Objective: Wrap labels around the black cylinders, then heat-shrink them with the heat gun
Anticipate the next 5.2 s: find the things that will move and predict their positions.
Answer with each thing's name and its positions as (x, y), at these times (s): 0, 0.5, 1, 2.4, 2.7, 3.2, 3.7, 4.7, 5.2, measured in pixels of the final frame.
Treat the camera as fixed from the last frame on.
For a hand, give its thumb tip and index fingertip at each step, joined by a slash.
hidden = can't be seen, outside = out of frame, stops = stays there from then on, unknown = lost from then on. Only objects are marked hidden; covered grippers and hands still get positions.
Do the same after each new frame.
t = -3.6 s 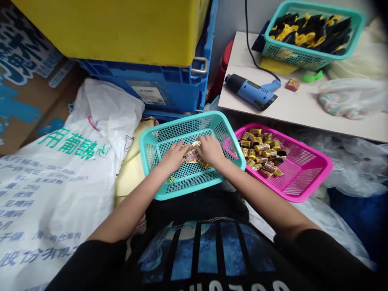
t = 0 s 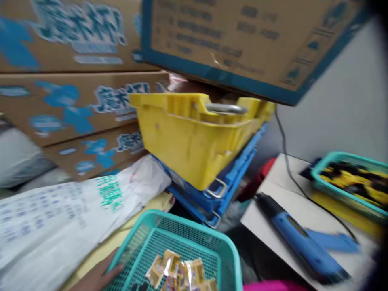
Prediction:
teal plastic basket: (176, 265) outside outside stops
white plastic bag of colorful beads: hidden hidden outside (181, 276) (185, 279) (182, 268) (193, 269) (180, 267) (197, 264)
left hand: (124, 262)/(131, 248) (126, 259)/(135, 232) (121, 253)/(138, 246) (156, 255)/(171, 241) (158, 259)/(164, 257) (153, 232)/(159, 231) (158, 233)/(162, 237) (130, 226)/(142, 241) (153, 255)/(152, 261)

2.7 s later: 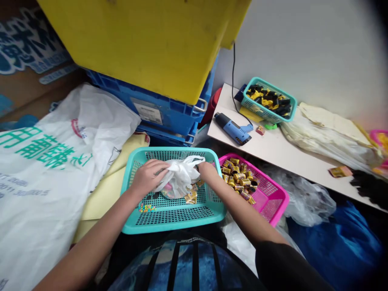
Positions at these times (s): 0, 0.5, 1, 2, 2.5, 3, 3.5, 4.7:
white plastic bag of colorful beads: (178, 178) (177, 173) (184, 170) (178, 170) (183, 168) (187, 164) stops
left hand: (166, 169)/(169, 167) (153, 157)/(155, 156) (159, 154)/(162, 157) (148, 142)/(166, 148) (156, 174)/(156, 177) (148, 162)/(155, 165) (108, 210)/(117, 208) (126, 204)/(131, 195)
right hand: (198, 169)/(198, 170) (200, 169)/(199, 171) (215, 179)/(215, 181) (174, 177)/(173, 178) unknown

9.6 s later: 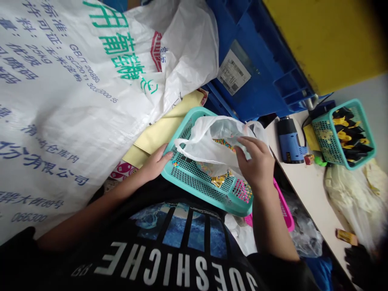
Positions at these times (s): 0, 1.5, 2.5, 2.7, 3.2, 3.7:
right hand: (237, 150)/(235, 144) (232, 147)/(230, 142) (172, 162)/(173, 163) (172, 160)/(173, 163) (172, 160)/(172, 162) (230, 146)/(228, 145)

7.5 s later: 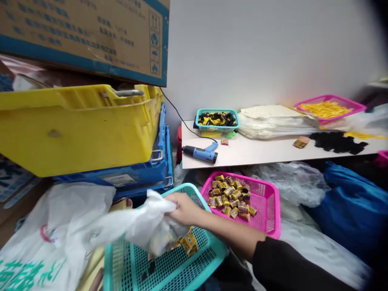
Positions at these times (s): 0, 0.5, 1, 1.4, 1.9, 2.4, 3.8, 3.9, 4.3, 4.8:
teal plastic basket: (164, 247) (164, 247) (170, 226) (167, 242) stops
white plastic bag of colorful beads: (152, 226) (247, 146) (240, 144) (235, 143) stops
bunch of yellow labels: (187, 242) (187, 242) (187, 242) (177, 234) (178, 239) (171, 239) (171, 239) (170, 236) (167, 249) (161, 242)
right hand: (166, 211)/(166, 212) (251, 134)/(252, 133) unknown

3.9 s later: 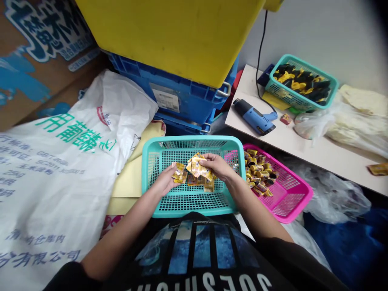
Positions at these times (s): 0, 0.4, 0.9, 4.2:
bunch of yellow labels: (193, 170) (187, 176) (184, 170) (219, 184)
right hand: (197, 163)/(197, 162) (185, 170)/(182, 166) (203, 182)/(200, 173) (206, 167)/(200, 162)

